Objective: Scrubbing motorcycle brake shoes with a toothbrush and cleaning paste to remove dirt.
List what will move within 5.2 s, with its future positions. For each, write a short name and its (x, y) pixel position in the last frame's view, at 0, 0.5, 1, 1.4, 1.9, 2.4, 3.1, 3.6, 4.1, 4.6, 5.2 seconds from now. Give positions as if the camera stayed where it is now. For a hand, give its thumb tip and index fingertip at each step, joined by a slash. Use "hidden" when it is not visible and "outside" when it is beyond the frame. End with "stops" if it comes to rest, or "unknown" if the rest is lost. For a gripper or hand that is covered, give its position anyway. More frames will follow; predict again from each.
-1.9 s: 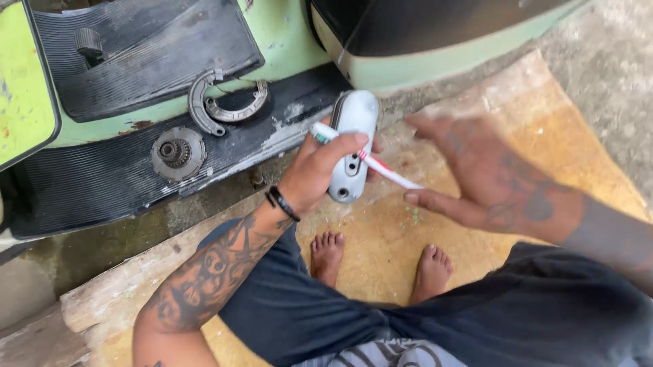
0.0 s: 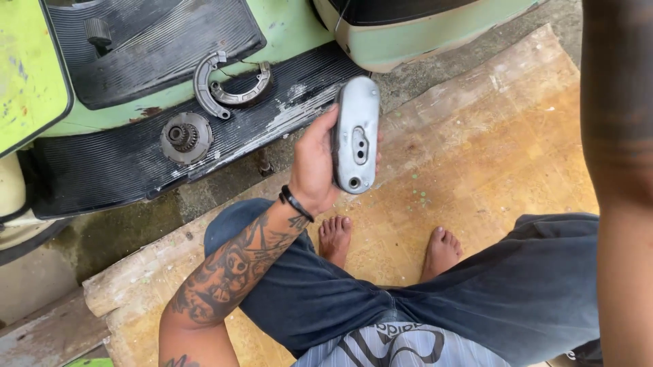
oval silver metal filter: (357, 136) (304, 133) (311, 133) (369, 136) (410, 137) (391, 149) (388, 145) (384, 148) stops
white and red toothbrush: hidden hidden hidden (434, 134) (454, 163) (478, 123) (497, 99) (443, 162) (476, 114) (460, 143) (492, 99)
left hand: (332, 106)/(366, 118) (271, 102)/(319, 109) (277, 104)/(326, 111) (342, 111)/(377, 114) (387, 108)/(418, 117) (371, 121)/(400, 126) (369, 116)/(401, 124) (363, 109)/(399, 114) stops

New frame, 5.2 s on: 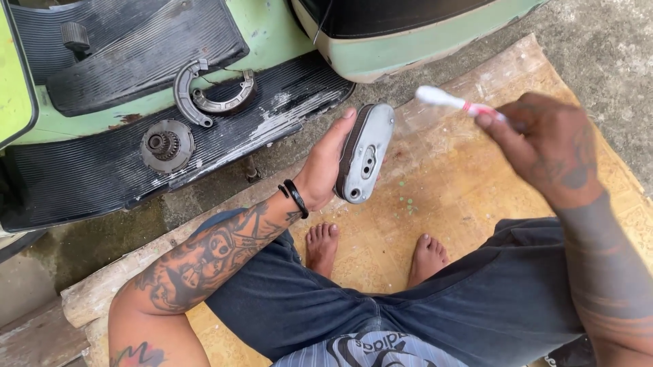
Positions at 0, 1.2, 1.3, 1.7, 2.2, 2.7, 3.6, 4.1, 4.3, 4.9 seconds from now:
white and red toothbrush: (471, 108) (443, 134) (474, 107) (432, 158) (459, 111) (411, 172) (427, 154) (408, 181) (441, 132) (429, 145)
right hand: (462, 134)/(479, 135) (460, 149)/(472, 143) (469, 135)/(483, 132) (454, 152)/(465, 148) (463, 143)/(470, 143) (445, 161)/(452, 163) (442, 167)/(454, 158) (440, 168)/(448, 159) (449, 158)/(460, 152) (444, 160)/(456, 156)

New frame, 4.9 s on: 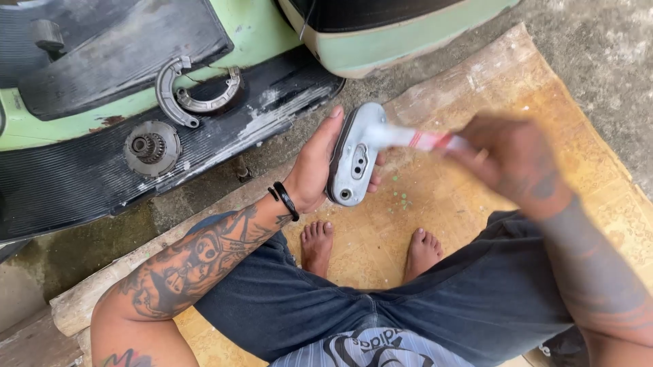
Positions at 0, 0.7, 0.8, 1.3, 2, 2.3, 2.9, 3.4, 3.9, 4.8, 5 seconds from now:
white and red toothbrush: (422, 140) (406, 159) (431, 118) (398, 177) (427, 125) (440, 118) (431, 123) (411, 151) (394, 189) (398, 185) (423, 143)
right hand: (438, 155)/(450, 151) (435, 162)/(439, 156) (438, 157)/(442, 151) (431, 168)/(433, 162) (443, 153)/(445, 146) (445, 152)/(452, 150) (438, 158)/(444, 154) (441, 164)/(450, 163) (435, 169)/(443, 166) (439, 167)/(448, 163) (448, 152)/(462, 151)

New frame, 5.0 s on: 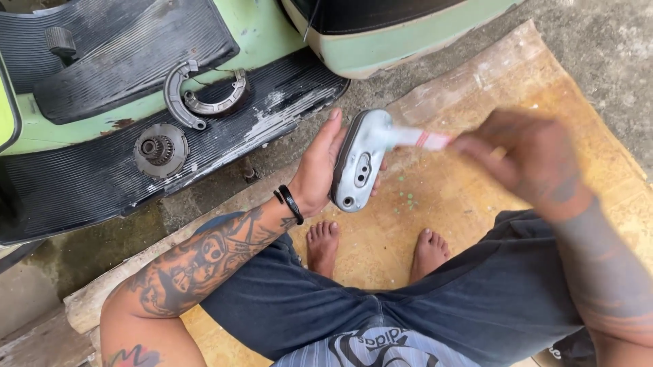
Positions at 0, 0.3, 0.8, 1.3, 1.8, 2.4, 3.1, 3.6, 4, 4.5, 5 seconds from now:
white and red toothbrush: (426, 140) (423, 141) (430, 130) (436, 120) (443, 119) (437, 132) (401, 179) (394, 187) (416, 148) (389, 198) (415, 148)
left hand: (332, 113)/(382, 133) (335, 115)/(385, 130) (336, 118)/(387, 139) (339, 116)/(391, 143) (334, 119)/(390, 141) (329, 118)/(388, 134) (335, 117)/(385, 139) (334, 118)/(384, 131) stops
right hand: (452, 149)/(466, 147) (454, 140)/(463, 138) (452, 145)/(461, 143) (456, 138)/(463, 138) (456, 145)/(459, 144) (457, 144)/(464, 144) (441, 171)/(446, 169) (436, 172)/(440, 166) (442, 168)/(453, 167) (433, 179)/(443, 175) (440, 163)/(456, 166)

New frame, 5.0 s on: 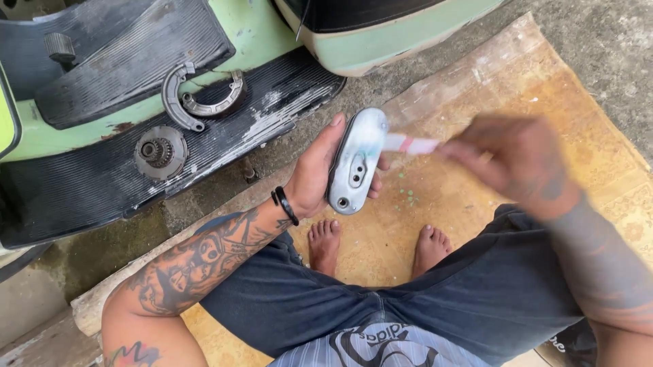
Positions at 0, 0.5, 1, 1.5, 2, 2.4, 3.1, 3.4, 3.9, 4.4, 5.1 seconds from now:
white and red toothbrush: (411, 145) (412, 140) (389, 196) (414, 159) (419, 138) (424, 132) (389, 181) (394, 179) (394, 181) (427, 129) (389, 190)
right hand: (436, 159)/(452, 162) (435, 163)/(445, 160) (430, 176)/(437, 160) (438, 167)/(446, 152) (439, 166)/(449, 154) (441, 156)/(452, 148) (427, 172)/(438, 164) (430, 174)/(441, 165) (431, 171)/(441, 162) (442, 158)/(453, 152) (436, 173)/(448, 168)

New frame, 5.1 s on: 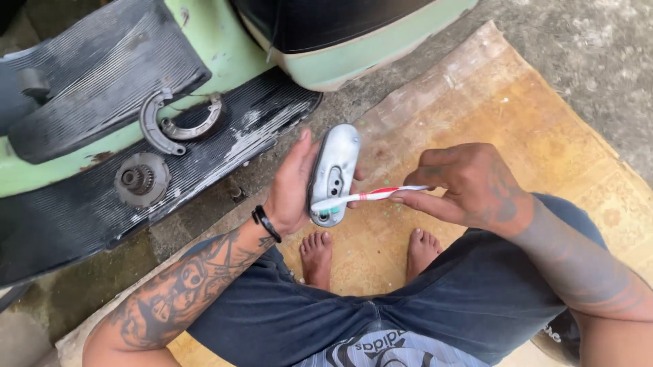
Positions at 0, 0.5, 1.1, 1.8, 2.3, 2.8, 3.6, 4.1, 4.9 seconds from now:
white and red toothbrush: (369, 195) (391, 148) (387, 148) (370, 193) (384, 156) (386, 144) (366, 202) (385, 158) (392, 138)
right hand: (412, 173)/(423, 167) (417, 158)/(426, 162) (414, 156)/(426, 163) (409, 170)/(418, 171) (411, 163)/(423, 166) (413, 163)/(423, 166) (402, 180)/(418, 174) (411, 174)/(427, 167) (411, 169)/(425, 165)

